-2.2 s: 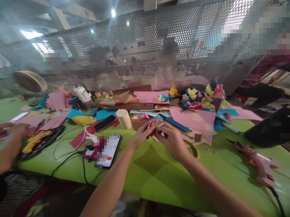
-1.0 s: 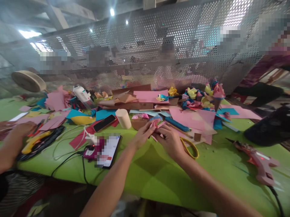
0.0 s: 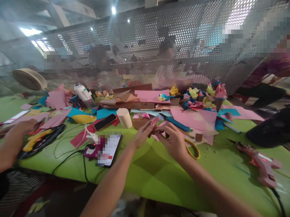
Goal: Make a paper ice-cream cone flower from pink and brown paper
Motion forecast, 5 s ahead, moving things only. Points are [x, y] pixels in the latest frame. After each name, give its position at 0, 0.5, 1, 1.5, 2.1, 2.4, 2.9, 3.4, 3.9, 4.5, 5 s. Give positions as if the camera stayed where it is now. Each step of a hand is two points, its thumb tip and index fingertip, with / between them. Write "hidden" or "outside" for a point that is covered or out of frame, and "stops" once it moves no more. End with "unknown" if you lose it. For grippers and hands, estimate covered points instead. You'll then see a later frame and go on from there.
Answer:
pink and brown paper cone flower: [154, 125] [154, 126] [154, 126] [154, 126] [153, 127] [153, 128] [151, 130] [151, 130] stops
left hand: [154, 124]/[157, 119] [153, 123]/[159, 119] [156, 124]/[159, 120] [158, 127]/[160, 119] [155, 124]/[158, 119] [153, 126]/[158, 121] [151, 126]/[159, 121] [151, 126]/[159, 123] stops
right hand: [157, 131]/[154, 132] [156, 132]/[153, 135] [156, 132]/[154, 136] [157, 132]/[156, 137] [159, 129]/[156, 127] [158, 131]/[154, 131] [157, 132]/[154, 132] [158, 132]/[156, 131] [159, 131]/[155, 133] [158, 131]/[156, 132] [156, 132]/[156, 135]

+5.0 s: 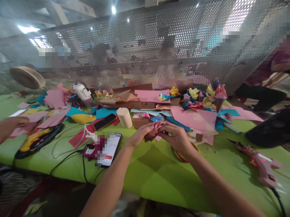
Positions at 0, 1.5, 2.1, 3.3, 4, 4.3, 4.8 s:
right hand: [157, 132]/[157, 135] [158, 133]/[156, 136] [161, 128]/[162, 128] [165, 126]/[164, 123] [159, 130]/[156, 132] [157, 132]/[156, 133] [155, 132]/[155, 134]

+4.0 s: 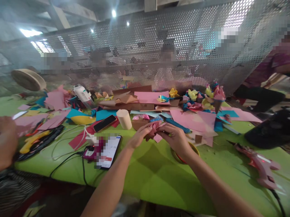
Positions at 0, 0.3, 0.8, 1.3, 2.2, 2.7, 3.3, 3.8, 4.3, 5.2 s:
right hand: [158, 132]/[155, 133] [156, 133]/[155, 134] [155, 134]/[154, 136] [157, 135]/[156, 138] [158, 136]/[157, 140] [156, 134]/[154, 137] [156, 137]/[154, 140] [156, 137]/[156, 142] [156, 137]/[153, 139] [155, 138]/[152, 136]

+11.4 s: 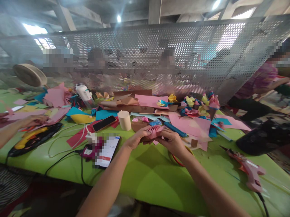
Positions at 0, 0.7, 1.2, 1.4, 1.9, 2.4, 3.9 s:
right hand: [155, 138]/[154, 139] [155, 137]/[154, 136] [158, 132]/[159, 130] [159, 131]/[160, 133] [155, 136]/[154, 139] [155, 138]/[154, 141] [155, 137]/[153, 138]

